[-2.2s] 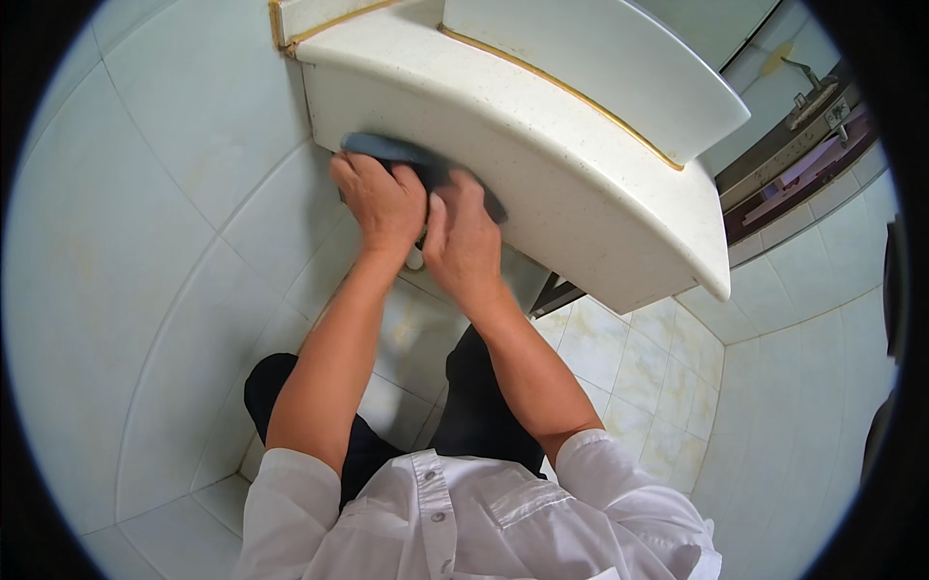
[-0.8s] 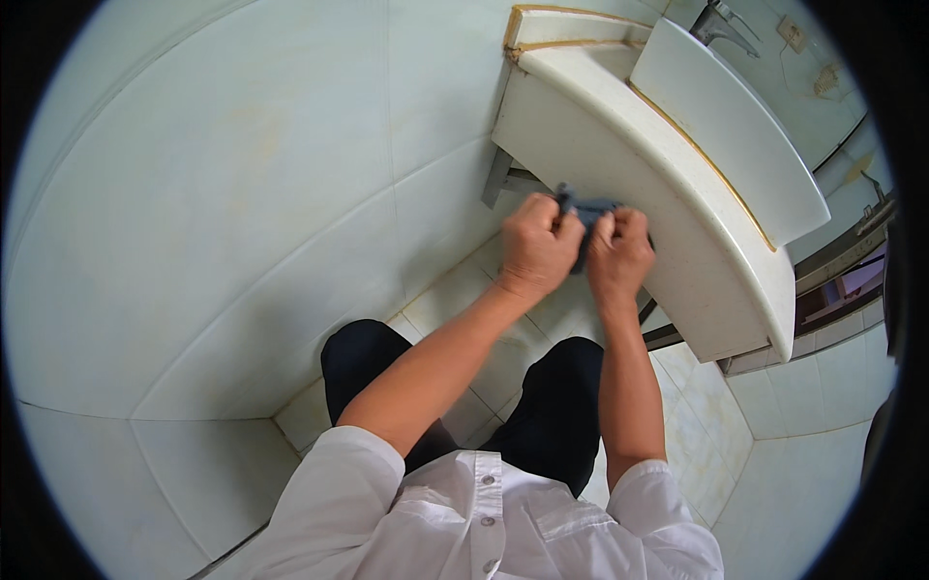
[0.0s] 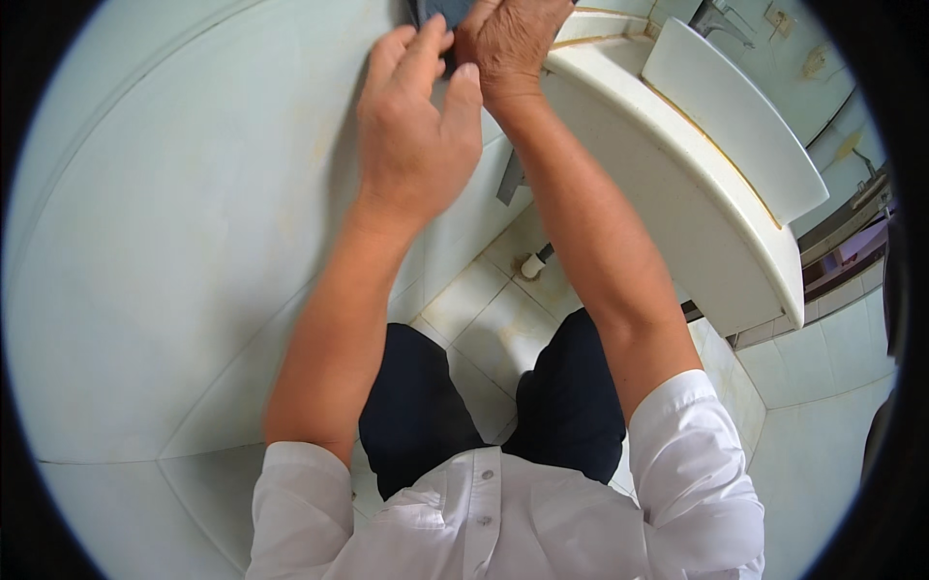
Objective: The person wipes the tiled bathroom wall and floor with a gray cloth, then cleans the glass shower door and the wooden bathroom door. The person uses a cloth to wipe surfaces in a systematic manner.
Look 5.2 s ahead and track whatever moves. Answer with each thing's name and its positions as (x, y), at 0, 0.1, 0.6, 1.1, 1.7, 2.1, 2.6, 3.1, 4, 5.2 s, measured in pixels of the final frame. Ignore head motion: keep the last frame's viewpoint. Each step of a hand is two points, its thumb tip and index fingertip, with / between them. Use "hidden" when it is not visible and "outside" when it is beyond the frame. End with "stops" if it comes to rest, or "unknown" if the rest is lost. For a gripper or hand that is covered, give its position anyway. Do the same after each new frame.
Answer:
gray cloth: (446, 13) (476, 23) (486, 160) (458, 240) (439, 197) (412, 206) (418, 161) (374, 47) (226, 32) (133, 153)
left hand: (467, 76)/(440, 31) (465, 106)/(448, 66) (449, 222)/(447, 197) (440, 271)/(435, 255) (405, 264)/(395, 241) (372, 288)/(360, 261) (392, 267)/(368, 237) (383, 221)/(346, 182) (328, 265)/(307, 236) (293, 302)/(192, 271)
right hand: outside (495, 11)/outside (483, 160)/(505, 140) (453, 242)/(460, 234) (433, 201)/(466, 171) (399, 220)/(433, 177) (407, 173)/(441, 127) (355, 95)/(376, 25) (238, 140)/(193, 94) (176, 153)/(137, 87)

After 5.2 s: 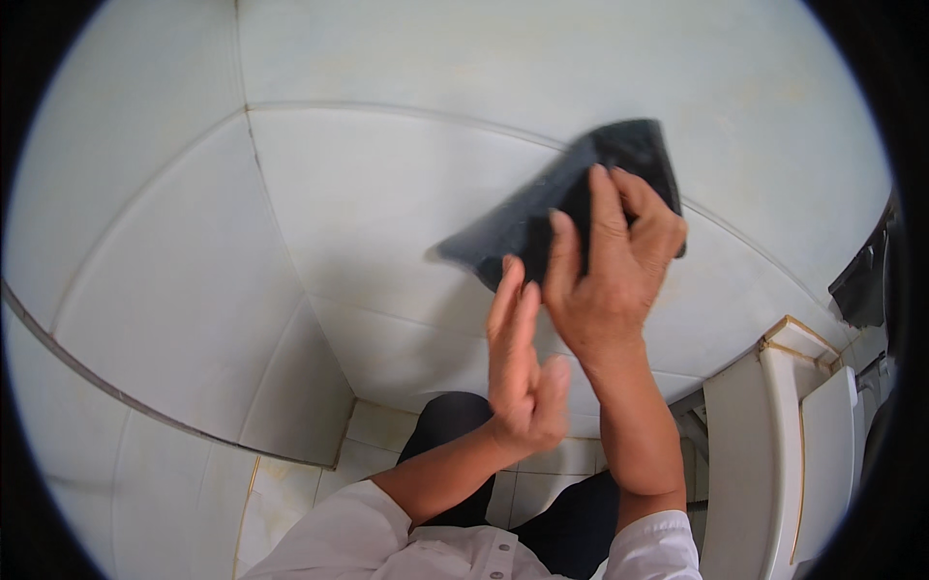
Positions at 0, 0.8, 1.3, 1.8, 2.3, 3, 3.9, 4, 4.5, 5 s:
gray cloth: (563, 196) (405, 117) (360, 246) (395, 297) (399, 332) (404, 354) (405, 326) (418, 322) (462, 371) (496, 406)
left hand: (558, 358)/(531, 287) (424, 151)/(379, 101) (367, 260)/(317, 236) (413, 303)/(361, 290) (411, 330)/(363, 328) (408, 351)/(388, 354) (419, 325)/(362, 312) (435, 320)/(374, 304) (471, 373)/(426, 357) (506, 413)/(469, 392)
right hand: (573, 220)/(599, 172) (449, 154)/(465, 128) (381, 263)/(387, 243) (420, 308)/(431, 311) (417, 334)/(429, 342) (402, 363)/(417, 368) (437, 342)/(438, 349) (457, 336)/(455, 342) (487, 372)/(482, 391) (514, 408)/(506, 409)

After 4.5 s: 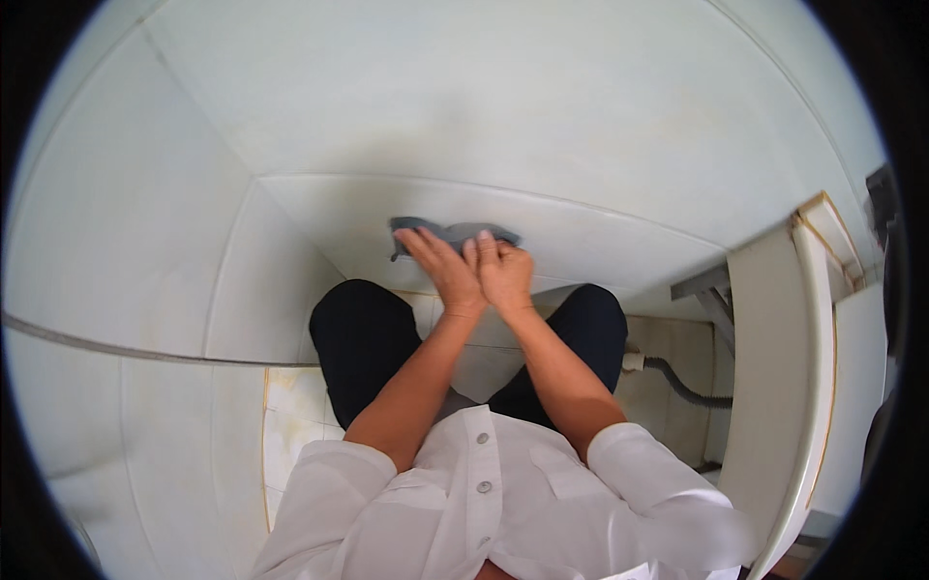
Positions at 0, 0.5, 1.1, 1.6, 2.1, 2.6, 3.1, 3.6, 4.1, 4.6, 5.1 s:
gray cloth: (454, 235) (500, 275) (455, 193) (598, 228) (665, 236) (517, 155) (462, 55) (699, 66) (352, 17) (382, 81) (393, 110)
left hand: (466, 237)/(413, 224) (510, 281)/(469, 261) (464, 210)/(408, 176) (599, 274)/(584, 214) (651, 293)/(674, 244) (523, 193)/(475, 151) (481, 91)/(402, 42) (712, 141)/(712, 89) (379, 52)/(321, 9) (368, 103)/(286, 83) (325, 132)/(314, 128)
right hand: (481, 234)/(479, 256) (520, 277)/(512, 278) (501, 196)/(496, 211) (638, 229)/(627, 240) (702, 247)/(691, 246) (570, 145)/(574, 151) (514, 75)/(545, 60) (725, 132)/(736, 128) (404, 31)/(444, 2) (458, 86)/(489, 58) (423, 99)/(436, 84)

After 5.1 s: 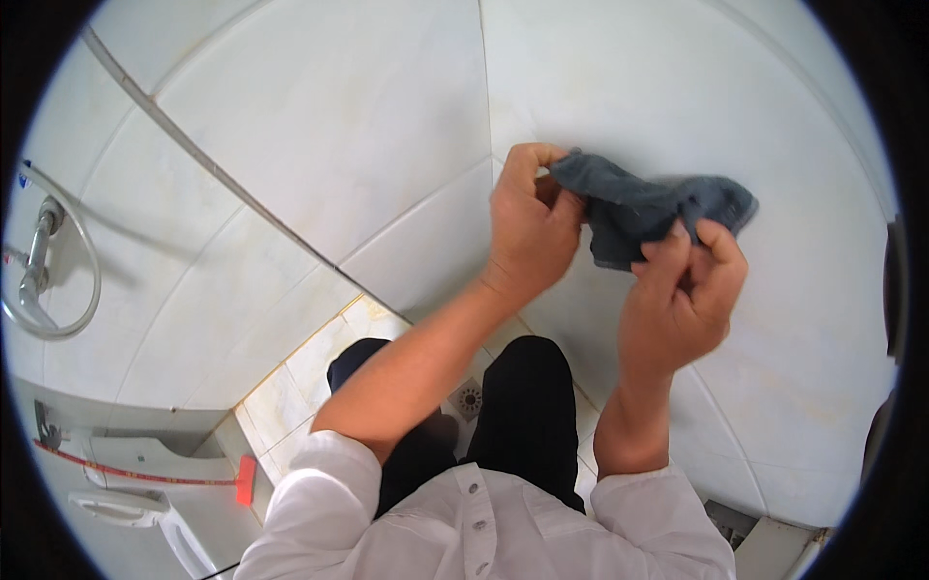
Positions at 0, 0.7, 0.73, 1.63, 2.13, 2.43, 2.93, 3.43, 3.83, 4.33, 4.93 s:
gray cloth: (646, 207) (458, 207) (443, 211) (445, 271) (332, 108) (274, 21) (272, 39) (269, 50) (250, 84) (307, 113) (257, 56)
left hand: (575, 172)/(567, 160) (421, 225)/(412, 209) (398, 233)/(387, 220) (409, 294)/(405, 299) (256, 130)/(242, 161) (198, 77)/(198, 119) (221, 67)/(200, 78) (203, 75)/(209, 103) (195, 110)/(212, 130) (254, 91)/(261, 119) (233, 35)/(219, 23)
right hand: (679, 223)/(697, 219) (510, 184)/(516, 173) (484, 183)/(489, 173) (473, 248)/(481, 238) (401, 38)/(413, 12) (264, 40)/outside (275, 54)/outside (278, 67)/(315, 3) (234, 107)/(237, 40) (310, 128)/(331, 113) (260, 71)/(268, 82)

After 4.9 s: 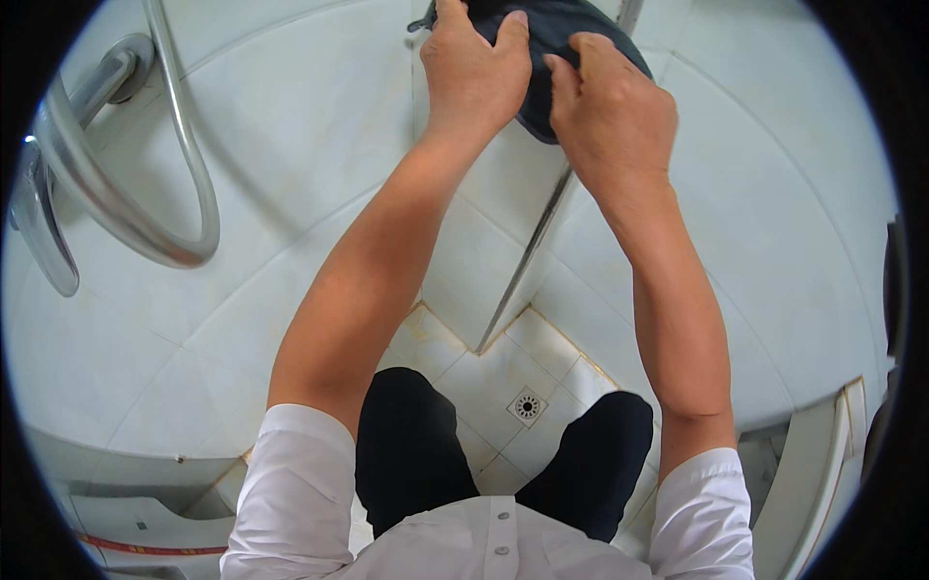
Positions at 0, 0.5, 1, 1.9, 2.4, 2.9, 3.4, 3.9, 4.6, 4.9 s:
gray cloth: (544, 43) (488, 90) (465, 238) (463, 263) (464, 233) (523, 69) (496, 151) (475, 196) (372, 224) (365, 176)
left hand: (510, 9)/outside (484, 103)/(427, 70) (461, 247)/(436, 223) (456, 261)/(434, 250) (461, 235)/(436, 218) (542, 98)/(496, 40) (513, 175)/(474, 128) (449, 181)/(436, 181) (351, 231)/(339, 251) (337, 189)/(327, 214)
right hand: (559, 59)/(584, 75) (510, 140)/(519, 111) (469, 278)/(481, 276) (453, 301)/(471, 296) (458, 283)/(477, 268) (512, 191)/(532, 154) (502, 232)/(497, 221) (481, 231)/(493, 209) (384, 210)/(401, 201) (379, 170)/(389, 146)

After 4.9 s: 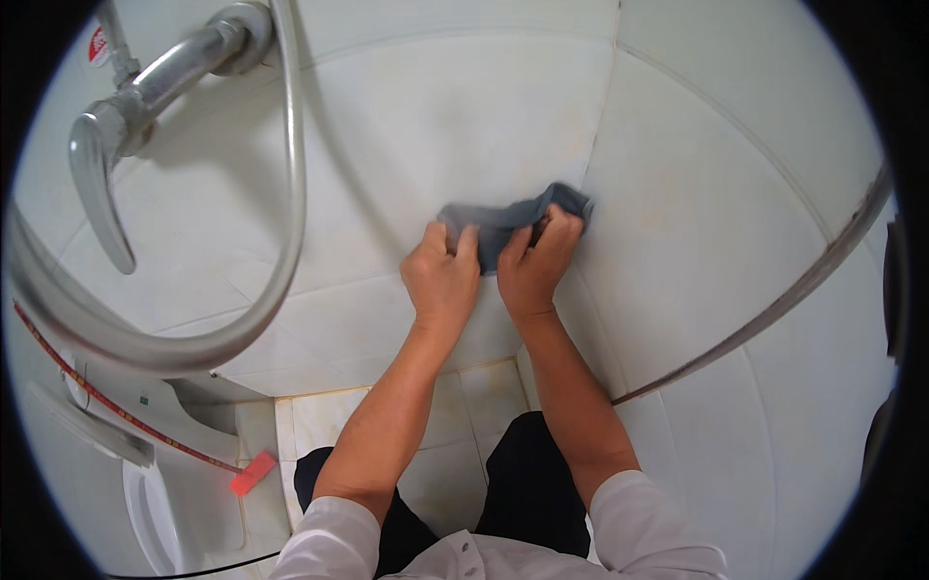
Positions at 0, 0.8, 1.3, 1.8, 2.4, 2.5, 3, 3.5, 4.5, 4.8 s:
gray cloth: (507, 226) (313, 149) (279, 185) (393, 257) (446, 260) (488, 253) (507, 306) (397, 330) (320, 248) (308, 299)
left hand: (473, 228)/(453, 248) (276, 202)/(276, 231) (262, 215)/(264, 227) (347, 266)/(345, 266) (403, 278)/(371, 264) (462, 272)/(434, 262) (489, 314)/(487, 319) (360, 337)/(366, 342) (346, 277)/(311, 266) (325, 295)/(297, 301)
right hand: (524, 225)/(544, 205) (311, 184)/(316, 138) (293, 214)/(284, 165) (398, 261)/(418, 263) (469, 255)/(482, 262) (511, 248)/(528, 257) (514, 311)/(532, 315) (404, 337)/(418, 341) (359, 244)/(376, 265) (328, 281)/(346, 289)

